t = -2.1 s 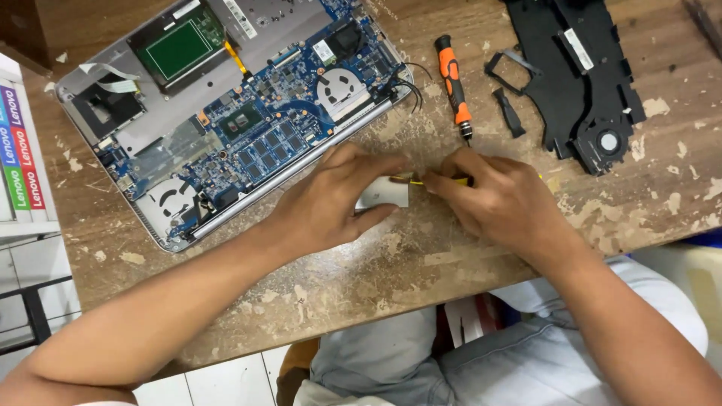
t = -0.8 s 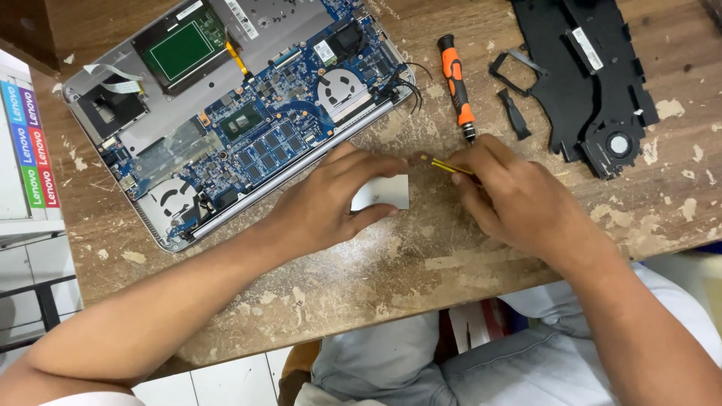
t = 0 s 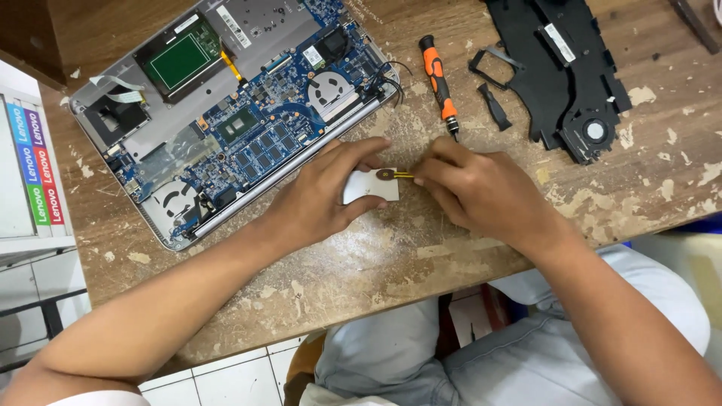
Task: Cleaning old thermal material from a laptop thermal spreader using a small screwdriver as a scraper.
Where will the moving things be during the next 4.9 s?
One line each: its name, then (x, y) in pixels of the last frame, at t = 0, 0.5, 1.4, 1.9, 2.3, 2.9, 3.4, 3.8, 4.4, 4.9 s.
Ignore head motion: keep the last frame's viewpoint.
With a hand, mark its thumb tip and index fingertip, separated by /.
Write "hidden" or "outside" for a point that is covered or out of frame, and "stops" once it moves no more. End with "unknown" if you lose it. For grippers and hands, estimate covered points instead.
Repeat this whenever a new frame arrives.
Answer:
small silver rectangular metal plate: (372, 185) (379, 201) (401, 208) (403, 203) (403, 206) (409, 192) (411, 189) (412, 186) (416, 179) (416, 181)
yellow-handled scraper tool with brown tip: (411, 176) (445, 165) (458, 187) (436, 219) (433, 181) (439, 175) (435, 192) (442, 194) (462, 176) (454, 195)
left hand: (386, 209)/(386, 145) (396, 226)/(397, 168) (392, 238)/(411, 162) (394, 236)/(406, 153) (398, 239)/(407, 157) (399, 222)/(408, 161) (374, 223)/(407, 175) (366, 210)/(406, 174) (389, 213)/(407, 169) (393, 212)/(406, 156)
right hand: (421, 181)/(420, 175) (452, 176)/(444, 165) (462, 197)/(465, 190) (446, 215)/(450, 216) (444, 195)/(446, 197) (453, 184)/(453, 186) (446, 202)/(447, 203) (451, 205)/(453, 208) (472, 185)/(478, 182) (466, 200)/(465, 200)

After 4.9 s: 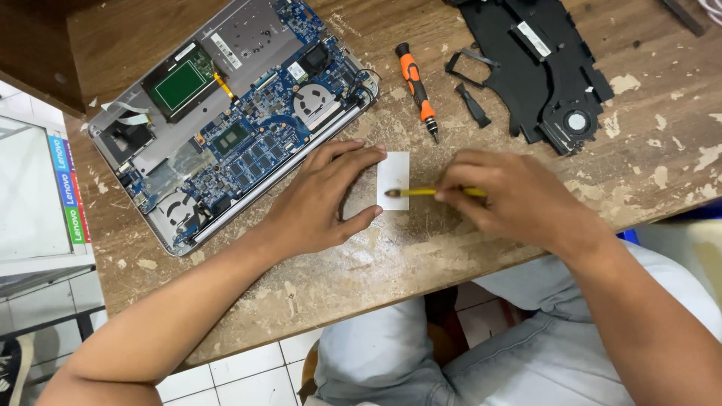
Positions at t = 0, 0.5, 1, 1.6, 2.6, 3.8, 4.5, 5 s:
yellow-handled scraper tool with brown tip: (432, 192) (420, 201) (424, 158) (414, 163) (425, 155) (426, 164) (430, 194) (423, 205)
left hand: (374, 211)/(381, 157) (374, 210)/(377, 154) (373, 210)/(377, 154) (375, 211)/(385, 183) (378, 210)/(382, 189) (380, 214)/(376, 203) (380, 212)/(384, 174) (364, 217)/(400, 191)
right hand: (443, 197)/(443, 196) (431, 196)/(432, 199) (430, 170)/(432, 172) (419, 168)/(424, 171) (434, 163)/(436, 164) (430, 176)/(434, 174) (440, 200)/(436, 195) (431, 215)/(428, 209)

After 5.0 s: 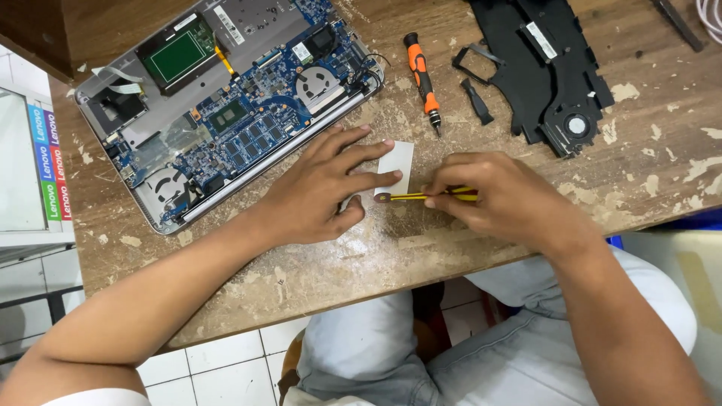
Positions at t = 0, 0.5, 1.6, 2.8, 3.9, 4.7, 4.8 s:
yellow-handled scraper tool with brown tip: (422, 196) (420, 203) (438, 198) (433, 176) (446, 169) (441, 158) (437, 161)
left hand: (362, 205)/(400, 181) (356, 199)/(398, 181) (356, 196)/(397, 181) (351, 197)/(371, 186) stops
right hand: (430, 207)/(427, 200) (427, 211)/(429, 207) (446, 204)/(442, 200) (442, 192)/(439, 190) (453, 184)/(452, 185) (448, 167)/(451, 164) (444, 171)/(447, 169)

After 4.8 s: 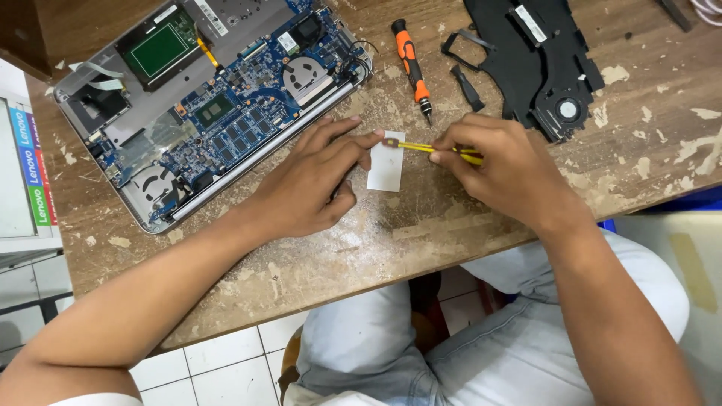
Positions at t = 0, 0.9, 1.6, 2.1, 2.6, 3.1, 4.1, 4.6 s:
yellow-handled scraper tool with brown tip: (429, 149) (411, 159) (432, 156) (443, 140) (443, 140) (451, 136) (447, 127) (444, 128)
left hand: (345, 188)/(365, 173) (365, 190)/(371, 132) (383, 189)/(390, 124) (383, 193)/(383, 128) (383, 195)/(383, 137) (406, 190)/(394, 127) (411, 196)/(403, 85) (412, 207)/(408, 91)
right hand: (436, 159)/(439, 157) (419, 164)/(421, 164) (439, 163)/(441, 159) (451, 145)/(449, 141) (450, 147)/(448, 142) (457, 147)/(458, 139) (456, 135)/(447, 127) (455, 136)/(450, 132)

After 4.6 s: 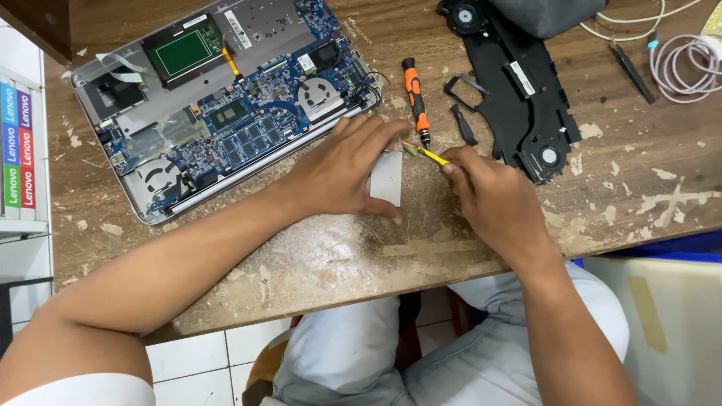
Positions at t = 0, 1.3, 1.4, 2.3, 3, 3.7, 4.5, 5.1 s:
small silver rectangular metal plate: (387, 179) (387, 178) (386, 177) (383, 171) (404, 242) (412, 275) (405, 277) (386, 180)
yellow-handled scraper tool with brown tip: (440, 160) (432, 175) (430, 185) (418, 226) (444, 191) (449, 195) (448, 197) (465, 165)
left hand: (404, 228)/(412, 123) (403, 206)/(414, 131) (407, 207)/(416, 129) (399, 210)/(411, 135) (392, 275)/(427, 225) (411, 321)/(429, 269) (415, 290)/(425, 275) (392, 151)/(409, 161)
right hand: (449, 168)/(445, 164) (441, 187)/(439, 186) (437, 195)/(434, 195) (411, 225)/(411, 216) (448, 203)/(447, 193) (450, 208)/(451, 204) (448, 211)/(449, 209) (459, 180)/(466, 173)

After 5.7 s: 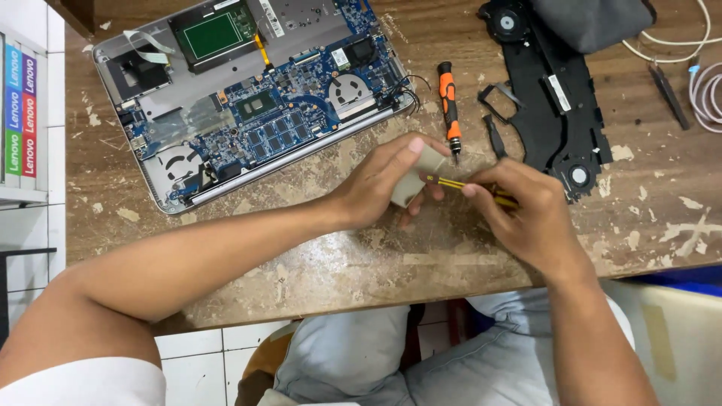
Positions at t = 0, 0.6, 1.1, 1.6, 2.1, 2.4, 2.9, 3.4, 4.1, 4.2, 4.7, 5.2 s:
small silver rectangular metal plate: (416, 176) (431, 199) (422, 192) (421, 165) (430, 179) (428, 176) (425, 173) (416, 161) (410, 152) (410, 153) (415, 156) (422, 179)
yellow-handled scraper tool with brown tip: (461, 186) (473, 186) (445, 189) (432, 195) (443, 200) (463, 175) (468, 176) (440, 187) (417, 190) (418, 191) (440, 187) (475, 178)
left hand: (416, 142)/(447, 158) (439, 173)/(446, 216) (431, 146)/(439, 203) (410, 140)/(438, 149) (429, 160)/(449, 178) (435, 161)/(438, 187) (426, 146)/(439, 182) (411, 134)/(440, 143) (398, 122)/(440, 129) (398, 121)/(441, 131) (409, 129)/(443, 146) (429, 153)/(448, 179)
right hand: (462, 184)/(462, 185) (472, 191)/(485, 194) (445, 186)/(458, 194) (435, 196)/(453, 204) (456, 193)/(470, 202) (468, 172)/(481, 187) (471, 174)/(486, 188) (444, 184)/(462, 200) (421, 189)/(432, 198) (422, 190)/(435, 198) (449, 185)/(464, 198) (478, 175)/(494, 189)

